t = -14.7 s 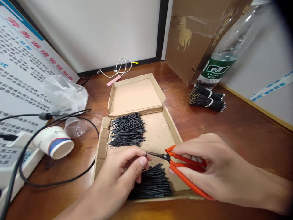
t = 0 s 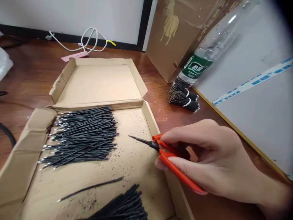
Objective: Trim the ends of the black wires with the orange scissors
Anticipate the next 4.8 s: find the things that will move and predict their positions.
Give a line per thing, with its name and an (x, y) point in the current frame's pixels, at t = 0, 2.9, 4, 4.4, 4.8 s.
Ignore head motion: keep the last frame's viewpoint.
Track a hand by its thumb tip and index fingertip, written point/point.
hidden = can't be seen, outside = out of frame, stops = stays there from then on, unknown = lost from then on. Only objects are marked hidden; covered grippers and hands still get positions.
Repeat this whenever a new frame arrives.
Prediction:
orange-handled scissors: (165, 153) (160, 171) (153, 192) stops
short black wire: (91, 188) (101, 176) (102, 204) (105, 202) (103, 201)
right hand: (158, 156)/(164, 165) (160, 182)/(171, 193) (157, 186)/(162, 209) (158, 186)/(155, 202) (157, 185)/(157, 200)

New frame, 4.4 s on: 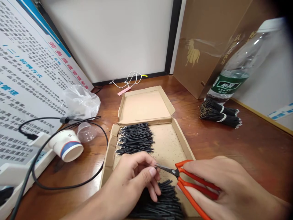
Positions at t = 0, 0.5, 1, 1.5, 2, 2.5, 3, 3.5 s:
orange-handled scissors: (185, 179) (185, 179) (194, 156) (191, 152) (192, 155) (190, 165) (189, 176) (190, 173)
short black wire: (155, 167) (153, 166) (140, 140) hidden hidden hidden hidden hidden
left hand: (160, 166)/(157, 175) (160, 166)/(157, 177) (141, 143)/(144, 147) (149, 154)/(152, 158) (159, 178)/(162, 190) (164, 164)/(159, 172) stops
right hand: (188, 175)/(187, 187) (188, 174)/(189, 187) (191, 157)/(205, 177) (188, 151)/(196, 165) (189, 155)/(191, 164) unknown

